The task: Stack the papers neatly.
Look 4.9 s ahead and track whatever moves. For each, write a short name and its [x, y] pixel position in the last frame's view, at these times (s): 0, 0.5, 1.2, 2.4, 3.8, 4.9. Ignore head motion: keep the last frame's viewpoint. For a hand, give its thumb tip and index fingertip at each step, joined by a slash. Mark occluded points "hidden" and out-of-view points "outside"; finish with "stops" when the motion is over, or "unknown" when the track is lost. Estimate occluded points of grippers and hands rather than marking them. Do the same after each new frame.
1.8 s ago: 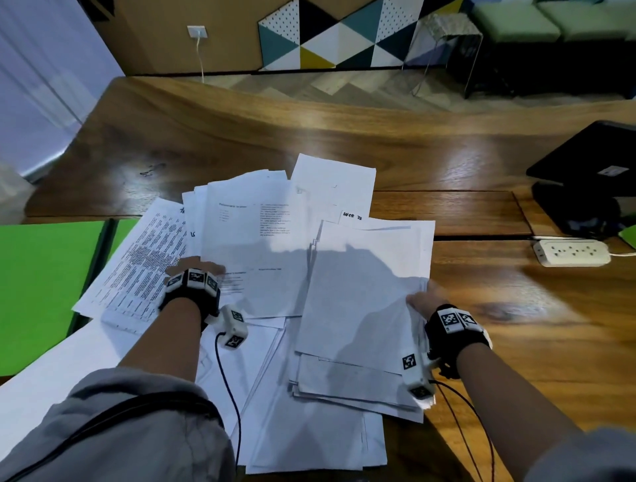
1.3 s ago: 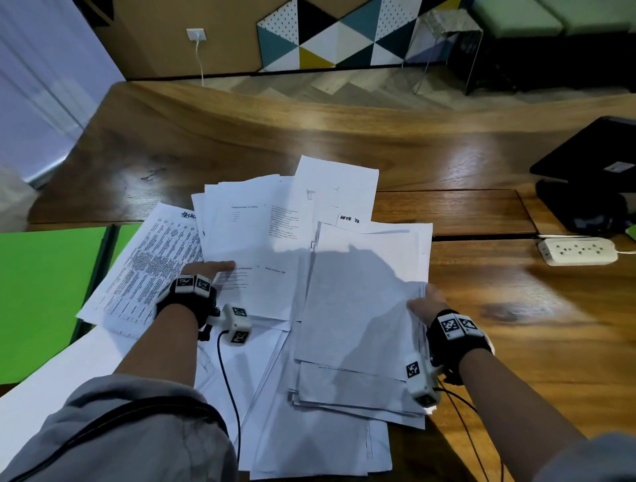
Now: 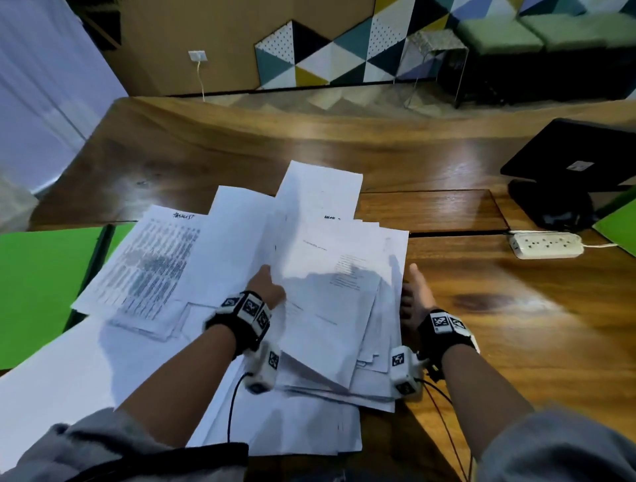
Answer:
stack of white papers: [341, 310] [344, 307] [355, 296] [352, 298] [344, 299] [345, 303]
left hand: [282, 294]/[270, 270] [314, 290]/[293, 286] [240, 235]/[236, 231] [240, 185]/[239, 192] [293, 286]/[271, 267] [269, 256]/[269, 246]
right hand: [405, 264]/[386, 288] [374, 294]/[397, 290] [389, 298]/[400, 291] [390, 299]/[393, 300] [394, 286]/[398, 303] [406, 299]/[400, 306]

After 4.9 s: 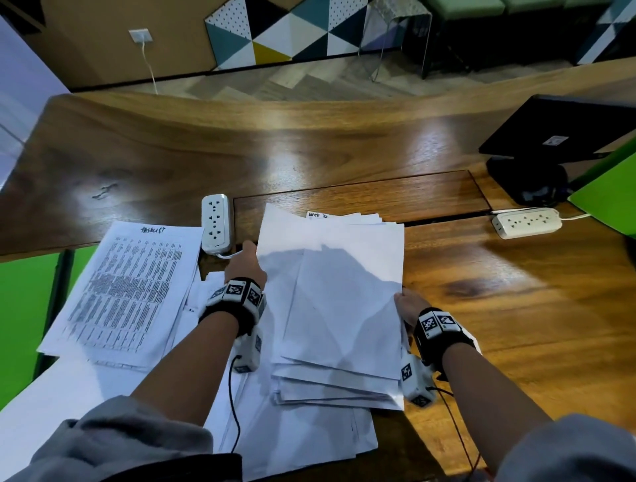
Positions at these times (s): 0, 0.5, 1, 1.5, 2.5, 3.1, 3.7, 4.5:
stack of white papers: [340, 306] [345, 305] [354, 308] [368, 316] [361, 302] [352, 313] [349, 306] [357, 303]
left hand: [254, 268]/[253, 257] [293, 283]/[282, 272] [248, 320]/[239, 277] [242, 299]/[245, 291] [245, 116]/[249, 98] [273, 177]/[276, 156] [307, 220]/[295, 203] [316, 277]/[288, 264]
right hand: [400, 294]/[394, 300] [382, 311]/[388, 312] [401, 320]/[402, 319] [413, 336]/[414, 327] [405, 316]/[403, 313] [423, 323]/[410, 319] [396, 270]/[401, 283] [389, 303]/[396, 297]

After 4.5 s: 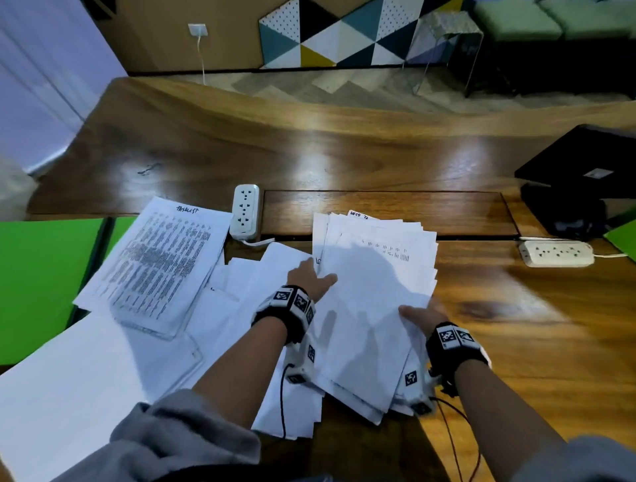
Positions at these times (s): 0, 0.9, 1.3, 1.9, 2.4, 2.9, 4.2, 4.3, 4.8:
stack of white papers: [370, 306] [358, 311] [340, 322] [331, 323] [327, 325] [332, 331] stops
printed task list sheets: [159, 263] [159, 263] [97, 286] [119, 267] [129, 261] [242, 283] [267, 297] stops
left hand: [334, 274]/[308, 258] [226, 353]/[215, 306] [198, 320]/[167, 293] [201, 313]/[175, 289] [178, 292]/[178, 295] [288, 317]/[269, 325] [129, 272]/[121, 244] [137, 260]/[141, 244] [183, 277]/[155, 244]
right hand: [402, 311]/[410, 306] [414, 328]/[421, 306] [397, 329]/[393, 312] [386, 330]/[383, 312] [378, 329]/[377, 310] [379, 324]/[376, 307] [381, 322]/[378, 312] stops

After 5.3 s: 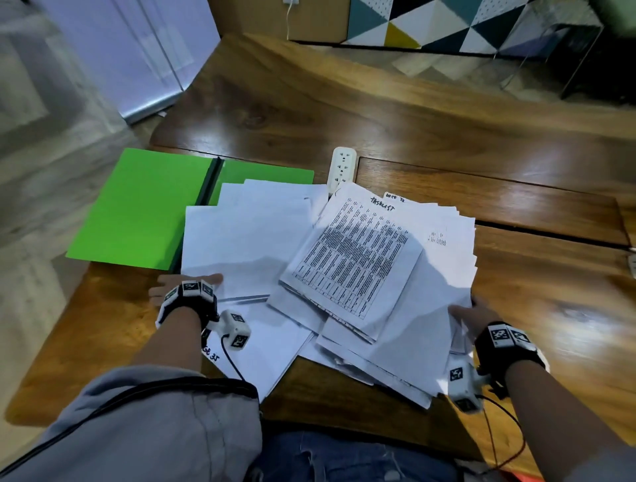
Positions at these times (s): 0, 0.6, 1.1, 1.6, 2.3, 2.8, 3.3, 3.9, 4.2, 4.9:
left hand: [216, 310]/[202, 290] [217, 292]/[201, 294] [277, 284]/[254, 296] [265, 246]/[242, 231] [267, 289]/[268, 277] [294, 213]/[294, 209] [353, 153]/[343, 142] [384, 234]/[343, 208] [406, 272]/[375, 235] [328, 259]/[308, 252]
right hand: [451, 311]/[455, 297] [455, 322]/[461, 312] [458, 325]/[458, 315] [462, 325]/[464, 312] [458, 324]/[462, 313] [460, 323]/[458, 312] [461, 327]/[457, 318] [452, 293]/[456, 299] [443, 301]/[465, 302] [446, 314]/[458, 312]

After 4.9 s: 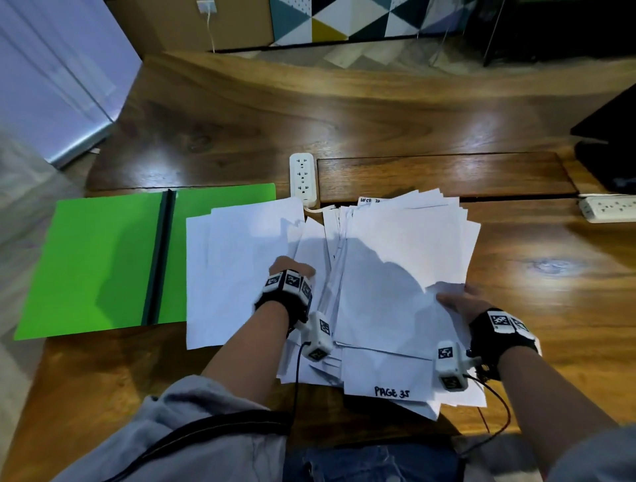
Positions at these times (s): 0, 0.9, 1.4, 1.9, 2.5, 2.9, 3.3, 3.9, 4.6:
blank white sheets: [238, 268] [238, 268] [238, 268] [238, 268] [248, 267] [248, 269] [299, 176] [380, 230] [399, 281]
left hand: [311, 271]/[288, 268] [309, 127]/[296, 126] [332, 235]/[314, 232] [370, 238]/[323, 226] [230, 270]/[190, 264] [227, 302]/[219, 286] [270, 189]/[269, 182] [333, 223]/[328, 222] [376, 242]/[332, 239]
right hand: [436, 298]/[446, 291] [445, 296]/[451, 288] [462, 266]/[451, 291] [440, 269]/[454, 279] [430, 291]/[459, 285] [432, 293]/[461, 283] [431, 293]/[452, 285] [471, 261]/[467, 288] [435, 266]/[436, 263]

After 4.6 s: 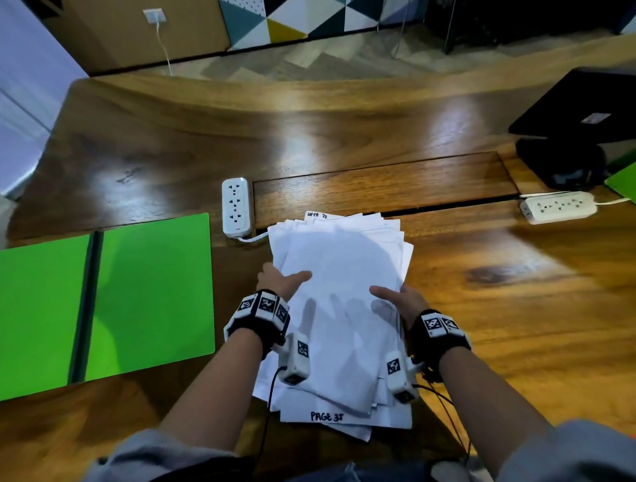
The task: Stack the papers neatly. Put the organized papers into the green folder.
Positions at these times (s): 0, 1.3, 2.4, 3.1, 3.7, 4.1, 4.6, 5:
stack of white papers: [338, 313] [381, 254] [377, 246] [359, 254] [375, 233] [371, 217] [371, 258] [364, 267]
printed task list sheets: hidden [410, 177] [389, 191] hidden hidden hidden hidden hidden
left hand: [308, 271]/[268, 268] [327, 262]/[280, 227] [331, 251]/[313, 209] [334, 255]/[318, 217] [307, 252]/[293, 251] [296, 225]/[290, 235] [310, 268]/[296, 244] [309, 271]/[297, 246]
right hand: [367, 291]/[372, 286] [461, 266]/[464, 211] [466, 175]/[490, 99] [364, 250]/[367, 173] [426, 190]/[434, 177] [437, 213]/[440, 200] [445, 228]/[503, 172] [450, 209]/[447, 215]

